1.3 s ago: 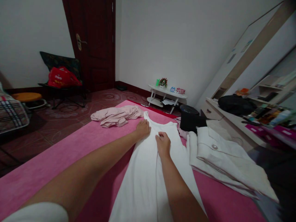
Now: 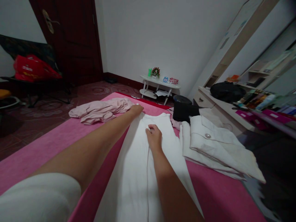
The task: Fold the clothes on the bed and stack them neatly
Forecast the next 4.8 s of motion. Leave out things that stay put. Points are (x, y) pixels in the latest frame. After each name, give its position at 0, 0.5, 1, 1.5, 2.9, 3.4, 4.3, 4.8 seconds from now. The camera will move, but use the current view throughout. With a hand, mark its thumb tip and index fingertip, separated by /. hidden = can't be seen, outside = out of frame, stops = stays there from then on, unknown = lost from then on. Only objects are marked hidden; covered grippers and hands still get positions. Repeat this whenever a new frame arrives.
white tank top: (148, 159) (147, 160) (148, 164) (149, 171) (147, 155) (145, 151) (139, 171) (136, 175)
right hand: (148, 130)/(148, 127) (149, 130)/(150, 127) (151, 129)/(152, 127) (151, 150)/(152, 139) (167, 133)/(167, 130) unknown

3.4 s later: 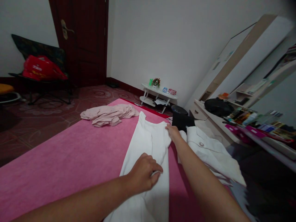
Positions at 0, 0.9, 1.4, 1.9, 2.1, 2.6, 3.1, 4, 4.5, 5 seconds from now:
white tank top: (150, 153) (146, 168) (145, 171) (144, 167) (144, 162) (144, 160) (144, 157) (145, 159) (141, 166) (141, 170)
left hand: (158, 175)/(165, 174) (151, 169)/(156, 168) (144, 170)/(150, 167) (147, 154)/(148, 154) (144, 146)/(146, 146) (141, 145)/(145, 142) (141, 146)/(145, 141) (143, 149)/(147, 137) (135, 166)/(143, 157) outside

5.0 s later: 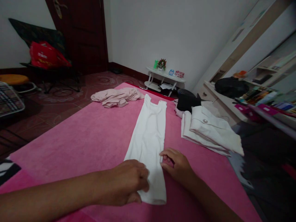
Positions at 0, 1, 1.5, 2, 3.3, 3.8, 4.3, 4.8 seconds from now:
white tank top: (148, 139) (148, 140) (149, 142) (151, 135) stops
left hand: (142, 205)/(147, 195) (125, 152)/(138, 153) (129, 186)/(144, 189) (142, 138)/(141, 131) (142, 135)/(145, 128) (130, 136)/(142, 130) (138, 125)/(143, 122) (145, 128)/(143, 126)
right hand: (163, 162)/(161, 157) (165, 171)/(154, 167) (155, 188)/(149, 182) (163, 142)/(163, 134) (162, 136)/(160, 130) (167, 150)/(160, 139) (167, 134)/(161, 130) (160, 129)/(160, 127)

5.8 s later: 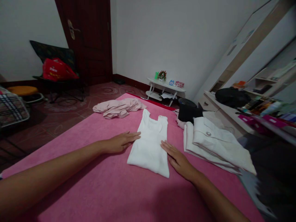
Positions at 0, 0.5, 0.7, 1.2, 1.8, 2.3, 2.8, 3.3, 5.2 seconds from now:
white tank top: (151, 145) (151, 142) (150, 160) (151, 143) (150, 144) (155, 129) (156, 136) (155, 136) (223, 138)
left hand: (133, 144)/(143, 136) (138, 142)/(145, 143) (136, 159)/(144, 162) (139, 138)/(139, 129) (150, 136)/(152, 128) (150, 116)/(151, 106) (142, 153)/(150, 155) (142, 138)/(145, 136) (144, 139)/(147, 138)
right hand: (168, 155)/(160, 144) (163, 150)/(157, 144) (164, 167)/(157, 163) (163, 143)/(166, 136) (154, 135)/(155, 128) (165, 119)/(166, 116) (176, 158)/(167, 151) (164, 134)/(168, 130) (238, 132)/(238, 131)

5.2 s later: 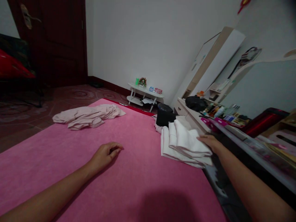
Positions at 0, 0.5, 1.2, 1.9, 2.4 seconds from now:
light pink T-shirt: (88, 116) (88, 116) (88, 116) (88, 116) (95, 115)
left hand: (120, 149)/(124, 149) (119, 151)/(123, 150) (119, 151)/(124, 151) (104, 133)/(108, 126) (80, 114)/(72, 112)
right hand: (200, 133)/(200, 132) (185, 126)/(187, 127) (176, 127)/(177, 126) (135, 154)/(135, 146) (137, 151)/(136, 146)

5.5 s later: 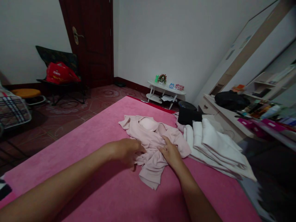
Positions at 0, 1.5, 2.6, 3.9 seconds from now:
light pink T-shirt: (154, 142) (143, 164) (148, 141) (150, 152)
left hand: (135, 163)/(144, 156) (126, 137)/(134, 136) unknown
right hand: (159, 147)/(161, 137) (174, 143)/(170, 145) (196, 113)/(201, 108) (180, 180)/(177, 175)

